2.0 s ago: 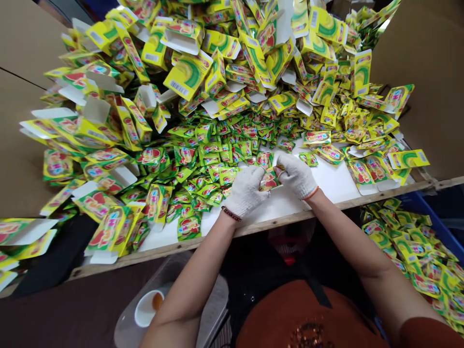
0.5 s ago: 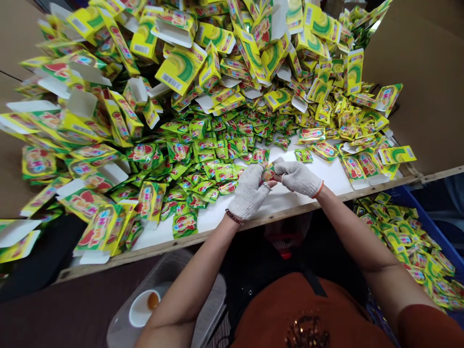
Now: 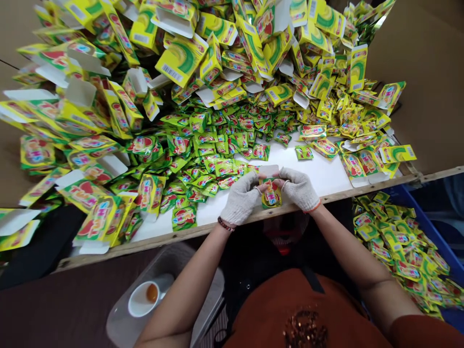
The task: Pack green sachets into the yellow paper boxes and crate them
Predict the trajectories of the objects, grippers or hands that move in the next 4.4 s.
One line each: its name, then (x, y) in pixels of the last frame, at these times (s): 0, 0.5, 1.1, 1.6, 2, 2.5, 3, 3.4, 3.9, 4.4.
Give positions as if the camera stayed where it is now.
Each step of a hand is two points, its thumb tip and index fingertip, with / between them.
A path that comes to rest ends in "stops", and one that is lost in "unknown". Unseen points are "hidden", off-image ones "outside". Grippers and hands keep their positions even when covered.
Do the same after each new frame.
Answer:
yellow paper box: (270, 193) (270, 195) (271, 197) outside hidden hidden hidden hidden hidden hidden
yellow paper box: (150, 194) (150, 194) (150, 194) (150, 194) (150, 194) (150, 194) (150, 194) (187, 184) (232, 172) (260, 168)
bunch of green and yellow sachets: hidden hidden hidden (264, 152) (263, 152) (278, 162) (279, 163) (276, 170) (256, 189) (286, 162)
left hand: (267, 185)/(266, 180) (265, 180)/(264, 183) (265, 188)/(267, 191) (261, 152)/(264, 149) (261, 151)/(260, 154) (276, 150)/(272, 158) (276, 163)/(274, 162) (176, 178)/(149, 163) (217, 155)/(217, 163) (262, 177)/(259, 164)
right hand: (276, 181)/(273, 179) (269, 177)/(269, 182) (272, 188)/(268, 188) (293, 139)/(291, 146) (302, 123)/(304, 116) (280, 159)/(289, 161) (277, 159)/(280, 153) (273, 166)/(277, 168) (254, 189)/(252, 187) (286, 154)/(286, 160)

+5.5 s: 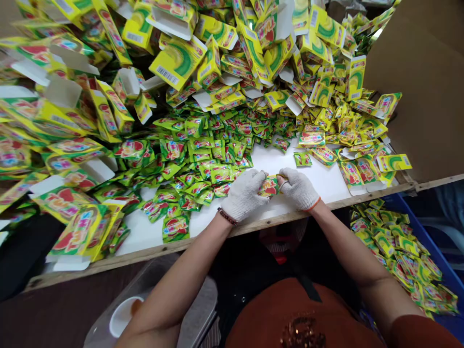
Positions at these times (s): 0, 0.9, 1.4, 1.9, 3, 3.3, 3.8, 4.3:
yellow paper box: (268, 186) (266, 181) (272, 197) (271, 202) (288, 201) outside hidden hidden
left hand: (268, 191)/(267, 180) (267, 186)/(264, 168) (272, 191)/(261, 180) (264, 188)/(261, 188) (252, 189)/(253, 180) (233, 189)/(230, 176) (256, 186)/(256, 181) (274, 193)/(272, 176)
right hand: (279, 177)/(278, 181) (272, 186)/(268, 190) (281, 180)/(279, 174) (273, 185)/(273, 189) (303, 179)/(294, 182) (309, 165)/(305, 169) (290, 167)/(285, 165) (298, 159)/(296, 149)

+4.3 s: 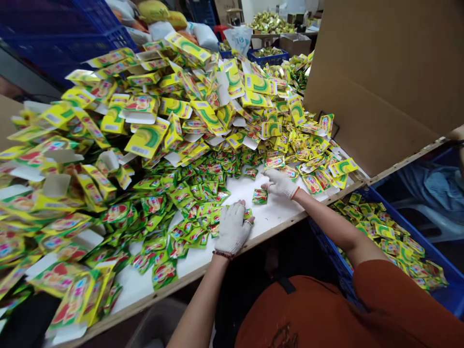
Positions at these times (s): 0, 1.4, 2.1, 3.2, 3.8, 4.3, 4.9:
yellow paper box: (72, 302) (72, 302) (72, 302) (72, 302) (72, 302) (72, 302) (91, 271)
bunch of green and yellow sachets: hidden hidden hidden (258, 202) (245, 217) (241, 225) (246, 220)
left hand: (251, 216)/(247, 201) (252, 211)/(250, 207) (236, 205)/(237, 205) (249, 213)/(245, 211) (237, 212)/(238, 217) (237, 222)/(240, 218) (113, 258)/(79, 257)
right hand: (265, 182)/(262, 174) (293, 168)/(286, 152) (244, 168)/(243, 149) (263, 193)/(267, 193) (250, 209)/(252, 209) (239, 222)/(238, 214) (244, 218)/(245, 214)

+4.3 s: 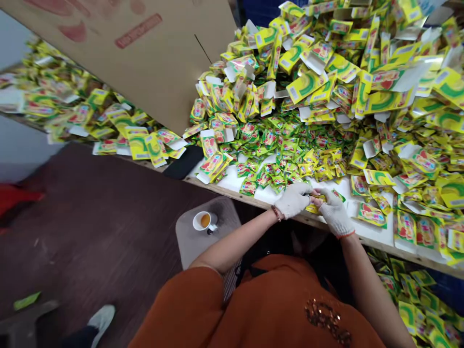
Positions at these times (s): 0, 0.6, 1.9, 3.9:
yellow paper box: (211, 166) (229, 156) (310, 202) (321, 208)
bunch of green and yellow sachets: (314, 203) (316, 202) (329, 207) hidden
left hand: (314, 198)/(317, 197) (241, 158)/(227, 143) (311, 210)/(309, 196) (321, 199)/(320, 193)
right hand: (315, 200)/(314, 193) (318, 200)/(317, 197) (329, 203)/(328, 203) (329, 198)/(327, 196)

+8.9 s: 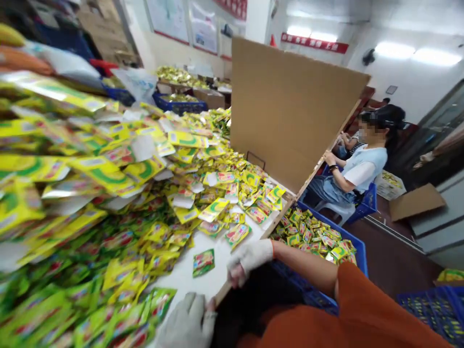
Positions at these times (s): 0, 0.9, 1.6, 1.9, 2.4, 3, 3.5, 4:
bunch of green and yellow sachets: (204, 262) (199, 265) (203, 271) (187, 279) (187, 285) (188, 283) stops
left hand: (205, 306)/(209, 303) (196, 291)/(198, 290) (173, 269)/(174, 271) (180, 270)/(184, 273) (176, 276)/(180, 280) (194, 276)/(194, 268) unknown
right hand: (228, 282)/(234, 282) (207, 258)/(202, 257) (205, 264)/(213, 261) (192, 270)/(211, 262) (200, 274)/(203, 272) (191, 276)/(191, 258) (199, 277)/(202, 271) (192, 282)/(197, 273)

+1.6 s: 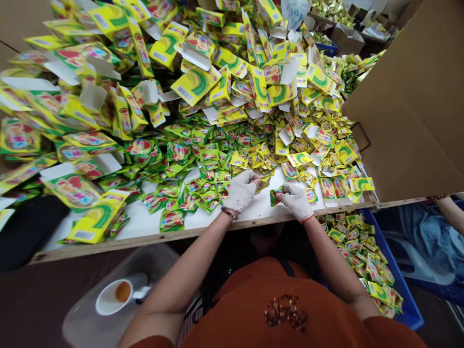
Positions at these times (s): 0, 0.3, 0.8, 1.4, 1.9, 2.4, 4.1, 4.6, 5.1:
yellow paper box: (99, 217) (99, 217) (99, 217) (99, 217) (105, 206) (251, 200) (265, 203) stops
bunch of green and yellow sachets: (276, 197) (268, 194) (266, 197) (265, 196) (264, 198) (269, 199) hidden hidden hidden
left hand: (259, 180)/(258, 182) (263, 185)/(262, 188) (259, 186)/(259, 190) (267, 195)/(268, 190) (118, 215)/(88, 212) (251, 202)/(250, 191) unknown
right hand: (276, 194)/(280, 195) (268, 191)/(279, 195) (271, 197)/(272, 197) (266, 194)/(269, 183) (268, 198)/(269, 196) (267, 198)/(269, 195) (268, 193)/(264, 193) unknown

